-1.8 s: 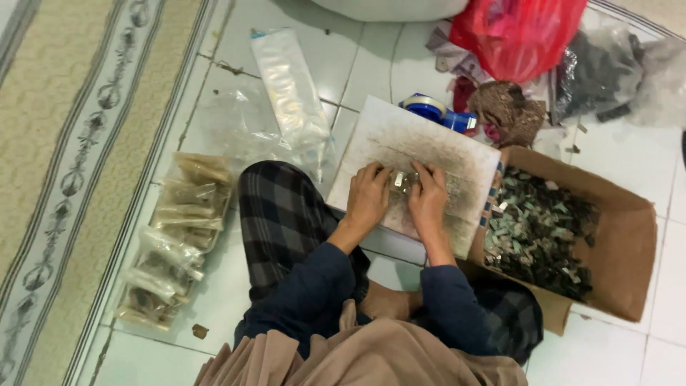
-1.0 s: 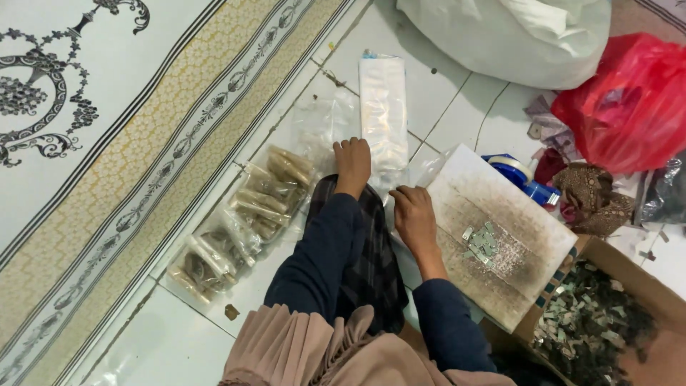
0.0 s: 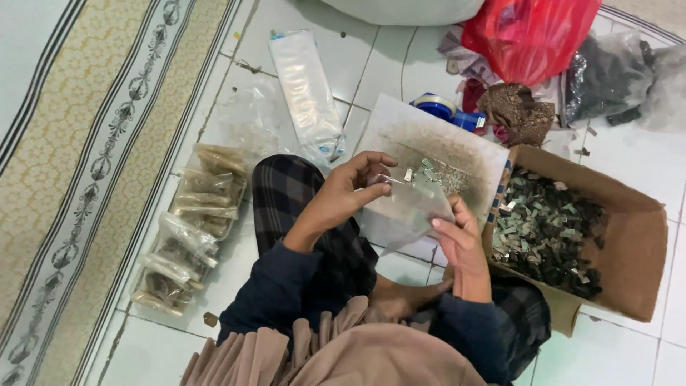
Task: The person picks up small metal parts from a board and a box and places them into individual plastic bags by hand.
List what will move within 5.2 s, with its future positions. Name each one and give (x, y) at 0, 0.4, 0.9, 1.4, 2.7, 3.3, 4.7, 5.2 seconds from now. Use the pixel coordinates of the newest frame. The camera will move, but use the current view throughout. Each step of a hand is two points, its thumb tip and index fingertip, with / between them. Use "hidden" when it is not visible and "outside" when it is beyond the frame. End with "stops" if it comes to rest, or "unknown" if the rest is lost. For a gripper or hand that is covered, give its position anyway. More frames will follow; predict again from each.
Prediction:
clear plastic bag: (405, 212) (416, 251) (386, 237) (409, 203) (384, 192) (395, 183) (436, 181) (456, 174)
bunch of small metal parts: (423, 176) (423, 176) (423, 176) (423, 176) (425, 175) (431, 178) hidden (434, 186)
left hand: (388, 187)/(393, 161) (424, 220)/(437, 192) (368, 179)/(376, 148) (452, 258)/(450, 213) (361, 190)/(381, 177) (395, 187)/(407, 170) (466, 141)/(470, 131) (458, 154)/(467, 140)
right hand: (430, 222)/(438, 208) (471, 227)/(427, 216) (446, 271)/(441, 258) (442, 224)/(449, 237) (417, 181)/(427, 169) (437, 179)/(441, 176) (470, 169)/(465, 156) (475, 154)/(474, 139)

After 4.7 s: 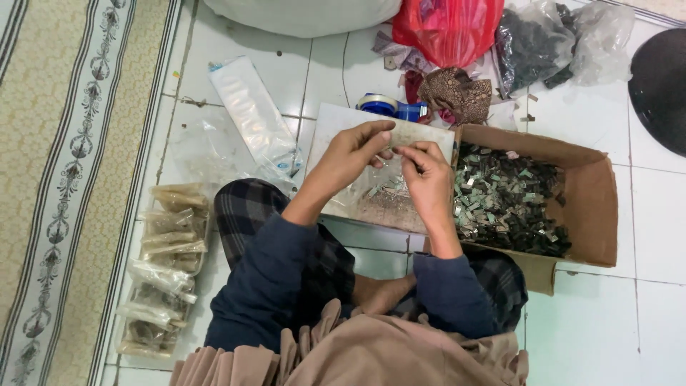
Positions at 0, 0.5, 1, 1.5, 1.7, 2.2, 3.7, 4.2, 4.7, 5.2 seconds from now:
clear plastic bag: (375, 177) (390, 167) (373, 163) (379, 160) (389, 163) (394, 159) (362, 165) (386, 155) (352, 140) (362, 161)
left hand: (388, 136)/(393, 125) (386, 149)/(390, 135) (345, 140)/(363, 112) (356, 147)/(370, 115) (371, 155)/(385, 129) (377, 149)/(387, 121) (341, 143)/(352, 118) (364, 141)/(375, 117) (329, 123)/(340, 95) (344, 144)/(356, 120)
right hand: (405, 159)/(397, 149) (403, 145)/(398, 133) (385, 183)/(396, 167) (400, 173)/(404, 171) (425, 163)/(426, 158) (416, 143)/(416, 131) (391, 173)/(394, 170) (402, 135)/(405, 122) (382, 198)/(386, 178) (401, 178)/(400, 169)

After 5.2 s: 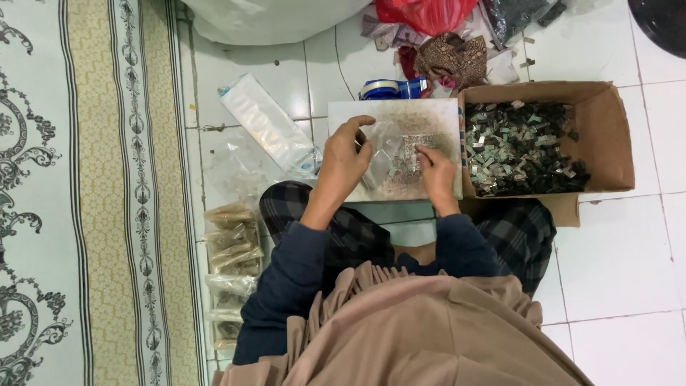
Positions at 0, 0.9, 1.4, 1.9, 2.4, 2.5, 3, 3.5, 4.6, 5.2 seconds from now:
clear plastic bag: (385, 154) (384, 144) (393, 149) (407, 147) (387, 148) (386, 149) (391, 150) (407, 151) (400, 150) (409, 151)
left hand: (366, 144)/(372, 121) (365, 140)/(372, 118) (373, 143)/(381, 119) (385, 140)/(391, 117) (368, 139)/(375, 117) (368, 144)/(374, 122) (371, 145)/(379, 123) (377, 143)/(382, 121) (372, 141)/(379, 113) (381, 143)/(387, 118)
right hand: (418, 154)/(416, 147) (388, 165)/(386, 149) (401, 156)/(403, 148) (419, 127)/(423, 118) (397, 179)/(392, 171) (395, 182)/(384, 169) (397, 172)/(395, 165) (433, 132)/(436, 112) (429, 160)/(428, 153) (441, 122)/(434, 114)

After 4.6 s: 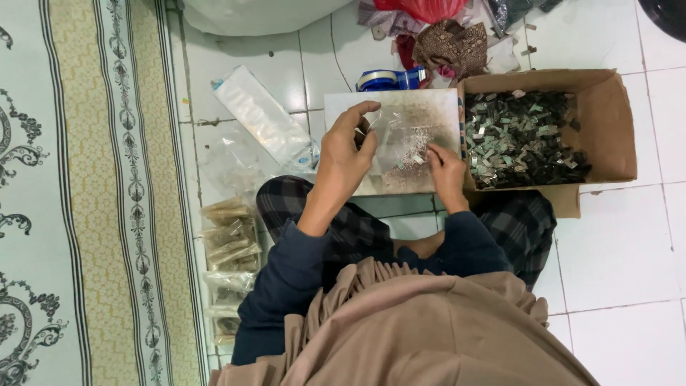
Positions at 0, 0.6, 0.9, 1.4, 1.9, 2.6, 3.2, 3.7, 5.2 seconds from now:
clear plastic bag: (398, 142) (408, 143) (391, 140) (388, 148) (392, 148) (401, 145) (385, 146) (397, 145) (381, 161)
bunch of small metal parts: (411, 160) hidden hidden hidden hidden hidden hidden hidden (379, 131)
left hand: (369, 133)/(376, 103) (378, 134)/(384, 108) (366, 132)/(370, 104) (371, 139)/(375, 114) (370, 140)/(376, 117) (370, 135)/(378, 109) (363, 139)/(370, 115) (372, 137)/(377, 106) (374, 160)/(378, 151)
right hand: (428, 151)/(427, 144) (440, 112)/(433, 103) (401, 160)/(426, 147) (400, 166)/(400, 160) (403, 169)/(406, 165) (428, 122)/(428, 116) (410, 167)/(412, 164) (412, 133)/(409, 121) (390, 180)/(381, 174)

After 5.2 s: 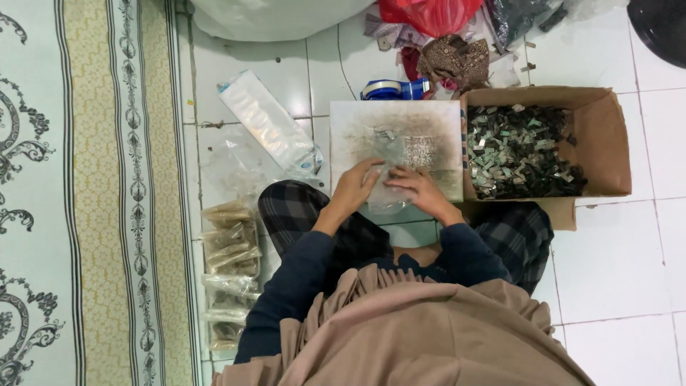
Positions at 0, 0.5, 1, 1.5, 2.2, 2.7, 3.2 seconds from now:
bunch of small metal parts: (385, 139) (387, 152) (390, 151) (389, 150) (389, 150) (391, 157) (390, 158)
left hand: (380, 167)/(384, 159) (380, 186)/(366, 160) (383, 198)/(381, 176) (384, 188)/(380, 176) (389, 189)/(382, 192) (381, 179)/(380, 174) (377, 180)/(380, 176)
right hand: (394, 188)/(384, 182) (392, 171)/(403, 168) (394, 166)/(413, 158) (391, 193)/(393, 178) (394, 194)/(393, 189) (403, 178)/(402, 175) (398, 185)/(400, 177)

